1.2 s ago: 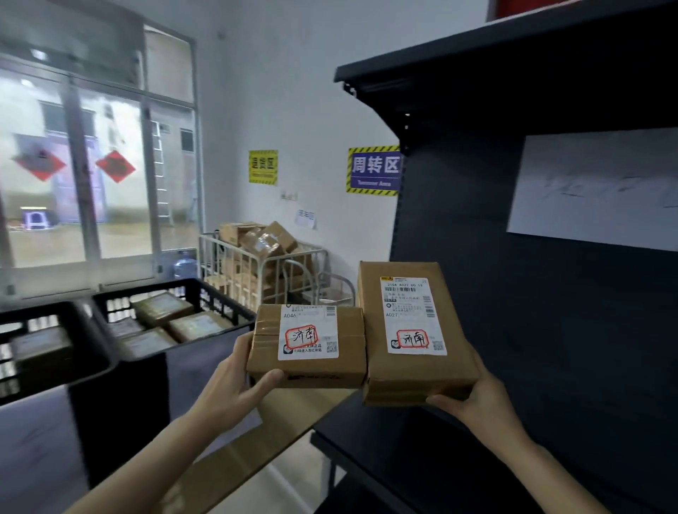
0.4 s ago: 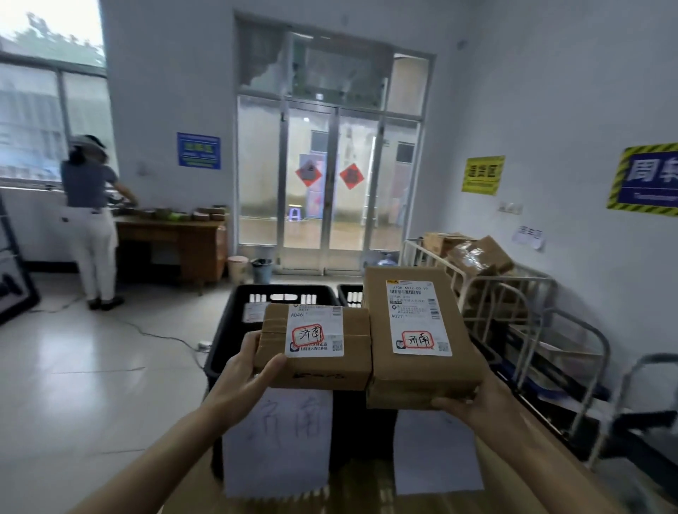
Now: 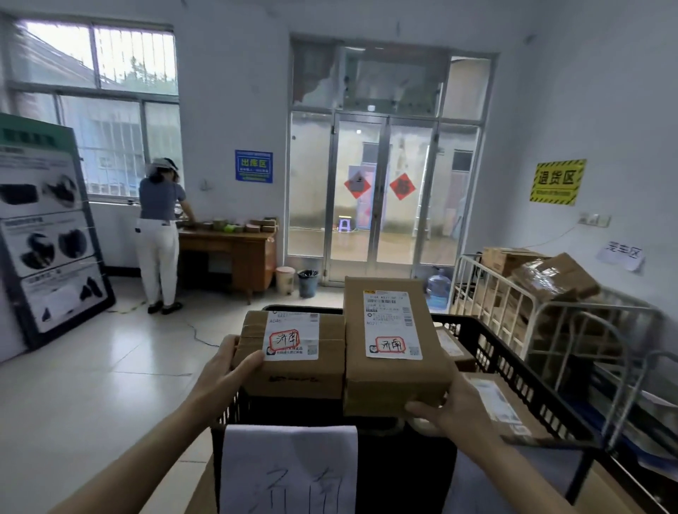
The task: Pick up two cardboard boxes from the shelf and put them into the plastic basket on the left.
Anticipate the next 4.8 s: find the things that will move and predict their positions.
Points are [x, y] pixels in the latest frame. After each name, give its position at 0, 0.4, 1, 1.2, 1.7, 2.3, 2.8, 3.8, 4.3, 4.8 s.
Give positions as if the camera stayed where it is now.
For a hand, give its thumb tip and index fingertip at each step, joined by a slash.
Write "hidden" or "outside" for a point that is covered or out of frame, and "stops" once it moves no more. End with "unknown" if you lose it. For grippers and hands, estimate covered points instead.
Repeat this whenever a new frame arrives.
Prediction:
small cardboard box with white label: [291, 353] [281, 349] [276, 351] [274, 345] [285, 354] [292, 332] [295, 375] [299, 407] stops
large cardboard box with white label: [393, 344] [362, 342] [345, 345] [340, 340] [343, 347] [346, 333] stops
left hand: [261, 355]/[258, 345] [260, 351]/[249, 314] [258, 372]/[262, 322] [254, 365]/[260, 319] [266, 373]/[266, 328] [275, 347]/[274, 310] [276, 389]/[276, 352] [276, 424]/[282, 390] [276, 402]/[284, 384] [295, 412]/[289, 376]
right hand: [406, 406]/[424, 351] [374, 379]/[388, 336] [350, 376]/[368, 327] [348, 372]/[352, 328] [354, 373]/[355, 335] [356, 349]/[359, 319] [355, 342]/[360, 322] [331, 399]/[332, 382] [331, 400]/[332, 383] [333, 383]/[335, 366]

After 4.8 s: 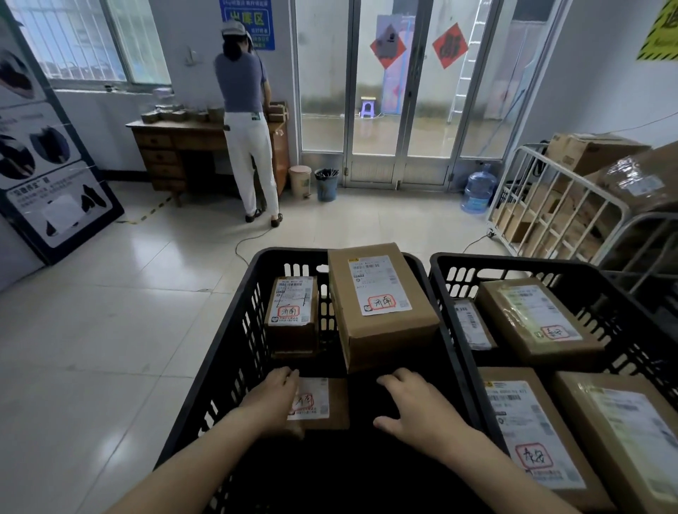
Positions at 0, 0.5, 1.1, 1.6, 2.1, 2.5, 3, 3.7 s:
large cardboard box with white label: [380, 302] [379, 291] [334, 370] [339, 383] [327, 398] [319, 372] [316, 361] [310, 362]
left hand: [309, 427]/[299, 361] [362, 308]/[360, 300] [283, 366]/[297, 347] [286, 375]/[295, 359] [294, 419]/[236, 381] [294, 405]/[259, 367] [261, 388]/[264, 357] [266, 399]/[254, 336]
right hand: [369, 410]/[369, 368] [397, 330]/[411, 296] [346, 417]/[359, 388] [327, 454]/[345, 425] [370, 379]/[391, 349] [356, 398]/[366, 373] [345, 396]/[349, 350] [338, 407]/[343, 346]

